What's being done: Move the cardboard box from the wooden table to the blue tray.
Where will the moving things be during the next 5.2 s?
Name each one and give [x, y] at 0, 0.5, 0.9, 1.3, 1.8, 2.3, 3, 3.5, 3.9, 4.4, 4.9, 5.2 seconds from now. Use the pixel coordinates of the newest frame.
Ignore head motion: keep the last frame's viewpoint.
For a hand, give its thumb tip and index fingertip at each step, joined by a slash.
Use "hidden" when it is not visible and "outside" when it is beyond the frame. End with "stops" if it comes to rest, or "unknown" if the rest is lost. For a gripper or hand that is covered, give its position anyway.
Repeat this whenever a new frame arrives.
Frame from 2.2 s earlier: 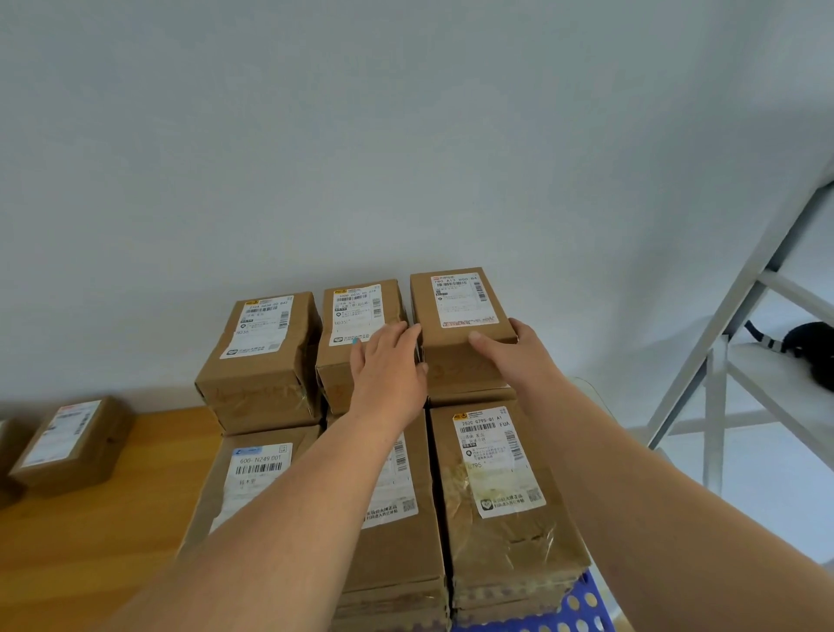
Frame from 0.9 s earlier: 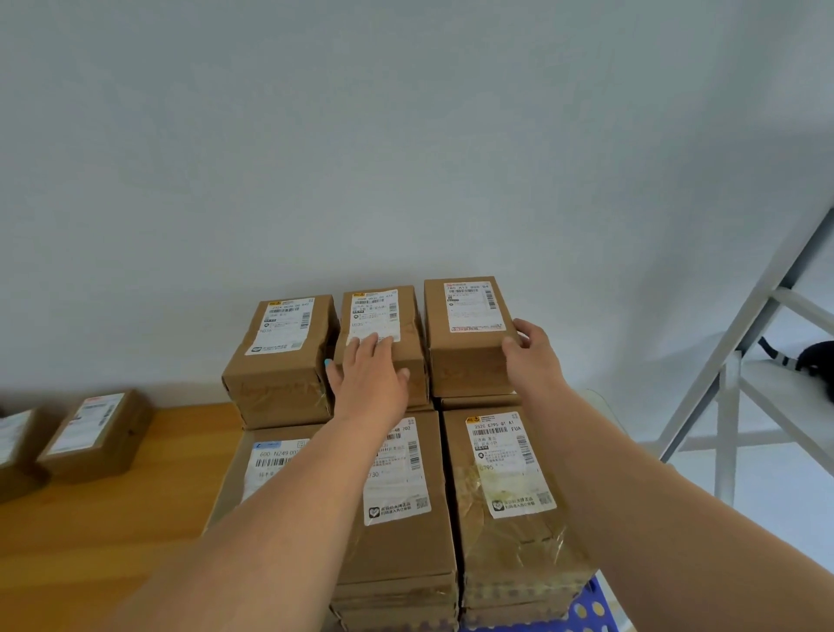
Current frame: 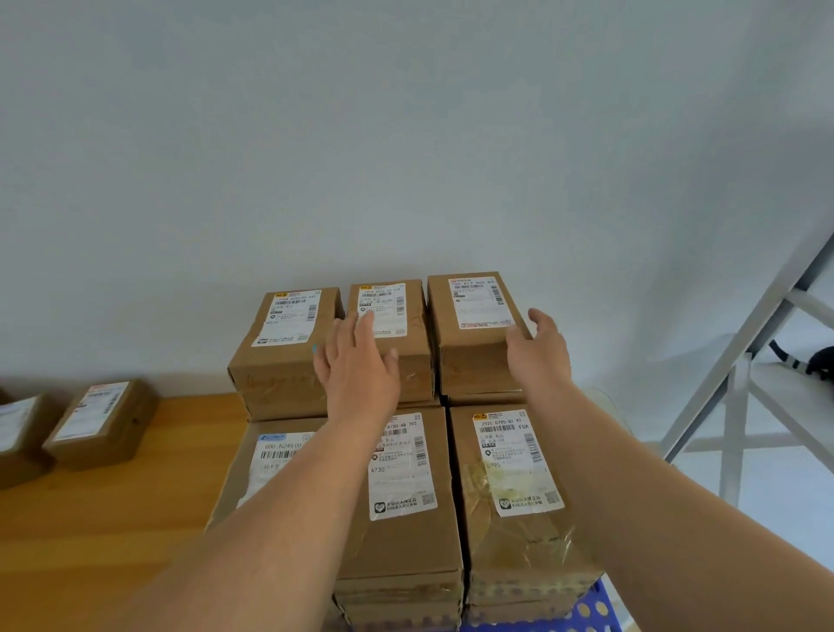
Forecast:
small cardboard box with yellow-marked label: [287, 348] [294, 345] [305, 341] [304, 339] [293, 331] stops
left hand: [388, 345]/[363, 305] [272, 343]/[212, 341] [283, 342]/[240, 341] [284, 341]/[236, 343] [412, 344]/[409, 323] [414, 353]/[406, 325] [229, 438]/[215, 402] outside outside outside outside outside
right hand: [518, 323]/[532, 303] [364, 354]/[354, 315] [372, 364]/[358, 327] [371, 364]/[360, 325] [494, 328]/[544, 309] [500, 332]/[537, 320] [285, 434]/[275, 400] outside outside outside outside outside

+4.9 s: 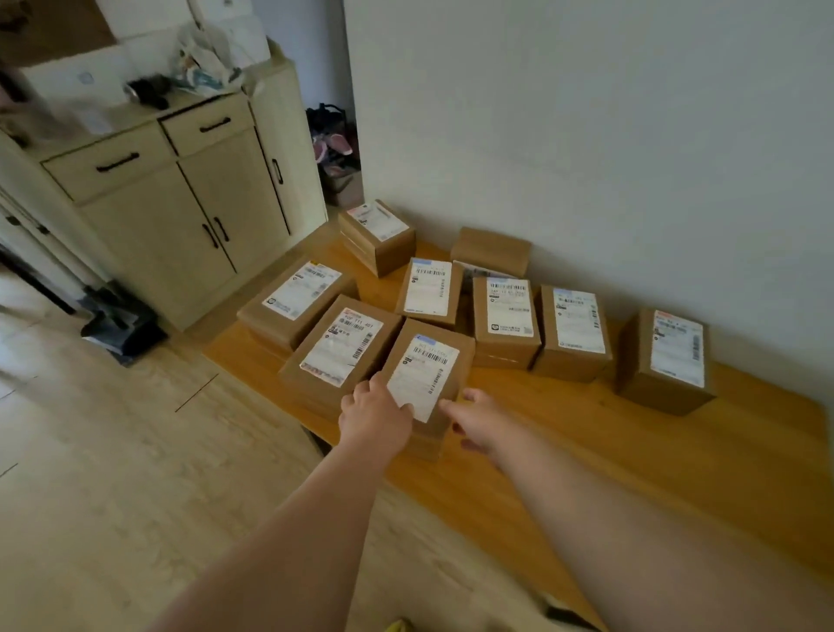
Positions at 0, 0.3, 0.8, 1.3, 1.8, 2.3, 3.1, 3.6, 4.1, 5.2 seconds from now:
cardboard box with blue-marked label: [425, 384] [448, 409] outside hidden outside outside outside outside outside outside
left hand: [408, 402]/[376, 370] [421, 399]/[410, 408] outside unknown
right hand: [439, 403]/[459, 391] [466, 414]/[482, 406] outside unknown

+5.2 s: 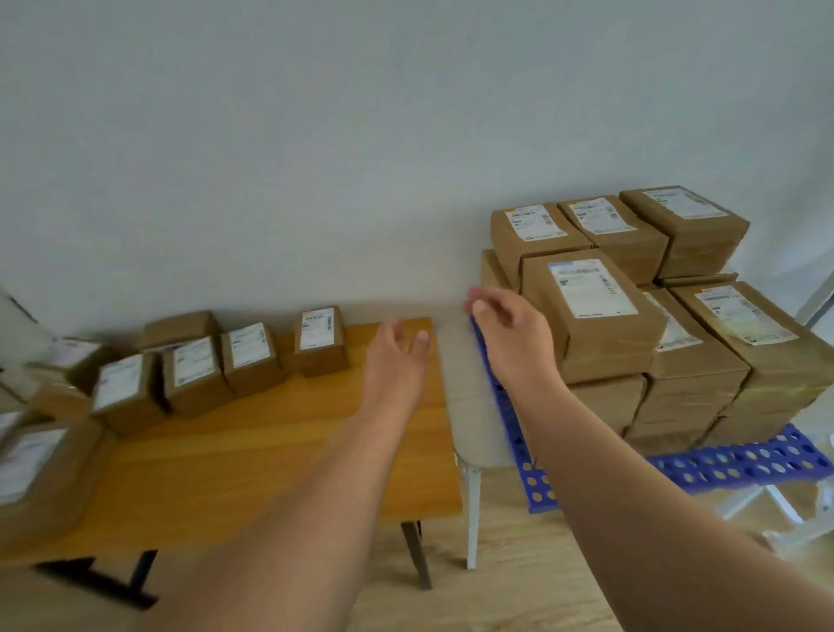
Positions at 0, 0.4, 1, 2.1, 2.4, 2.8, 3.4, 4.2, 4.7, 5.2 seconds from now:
cardboard box with red-marked label: [39, 480] [39, 480] [39, 480] [197, 366] [358, 283] [802, 193] [781, 257] [682, 293] stops
left hand: [422, 327]/[403, 314] [156, 374]/[160, 367] outside [147, 402]/[139, 375] [322, 342]/[293, 303] [820, 272]/[746, 219] [700, 285]/[681, 260] [670, 317]/[665, 278] [674, 322]/[669, 281] [676, 321]/[671, 280]
right hand: [481, 300]/[468, 288] [191, 341]/[178, 341] outside/[27, 460] [178, 393]/[224, 361] [360, 339]/[415, 297] outside outside [735, 294]/[749, 292] [734, 294]/[746, 294] [731, 295]/[742, 294]

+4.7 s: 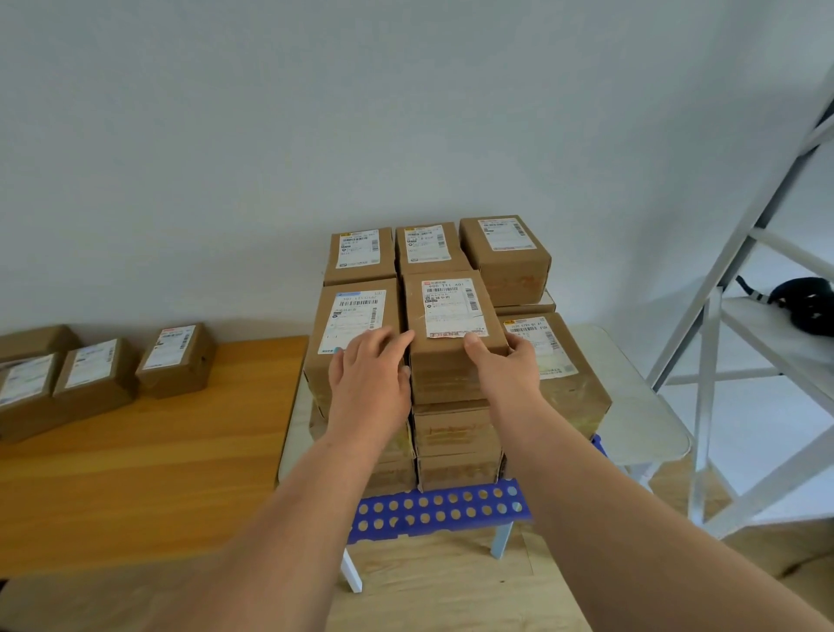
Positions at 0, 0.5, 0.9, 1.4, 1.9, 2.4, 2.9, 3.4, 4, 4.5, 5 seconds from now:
cardboard box with yellow-marked label: outside outside outside outside outside outside outside outside outside outside [200, 176]
left hand: [404, 361]/[407, 319] [405, 361]/[408, 319] [404, 361]/[405, 319] [341, 379]/[336, 330] [22, 441]/[6, 400] outside outside outside outside outside [130, 201]/[150, 186]
right hand: [472, 333]/[503, 331] [472, 334]/[503, 330] [472, 331]/[513, 326] [398, 311]/[414, 283] [82, 376]/[89, 377] outside [10, 385]/[51, 366] outside outside outside [157, 232]/[241, 203]

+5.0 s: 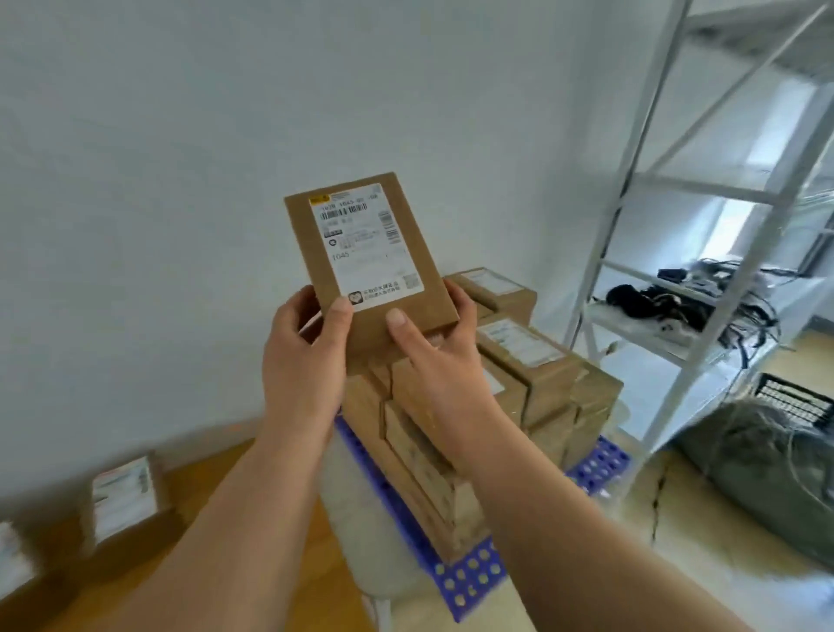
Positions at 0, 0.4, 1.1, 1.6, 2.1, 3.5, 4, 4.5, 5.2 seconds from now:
cardboard box with yellow-marked label: [370, 261] [573, 242] [576, 325] [561, 340] [554, 340] [556, 342] [568, 341] stops
left hand: [340, 291]/[318, 276] [558, 262]/[541, 252] [574, 326]/[555, 314] [584, 344]/[562, 330] [580, 351]/[562, 331] [591, 353]/[565, 331] [592, 349]/[566, 324] [524, 390]/[497, 362] outside
right hand: [385, 317]/[437, 279] [598, 273]/[626, 257] [613, 319]/[611, 322] [594, 332]/[597, 336] [588, 333]/[590, 336] [606, 327]/[596, 337] [615, 314]/[610, 309] [553, 349]/[537, 327] outside

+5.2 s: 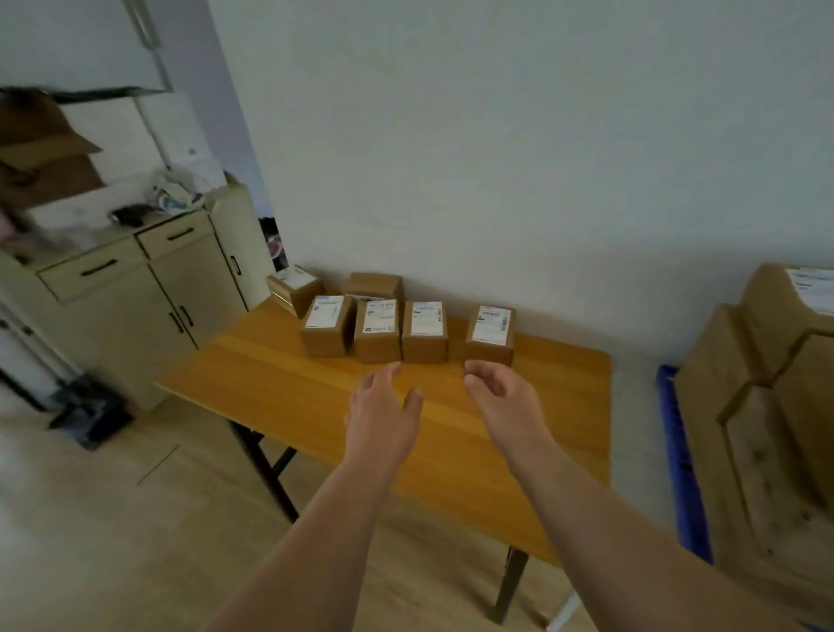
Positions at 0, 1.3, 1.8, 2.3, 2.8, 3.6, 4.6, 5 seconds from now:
small cardboard box with blue-marked label: [327, 323] [327, 320] [378, 266] [781, 226] outside outside outside outside
left hand: [419, 383]/[398, 357] [312, 323]/[304, 320] [351, 267]/[345, 255] [767, 241]/[732, 186] outside outside [762, 251]/[738, 219] [493, 297]/[469, 278]
right hand: [466, 373]/[465, 359] [317, 315]/[343, 323] [365, 278]/[394, 261] [831, 250]/outside outside outside outside [577, 280]/[574, 250]

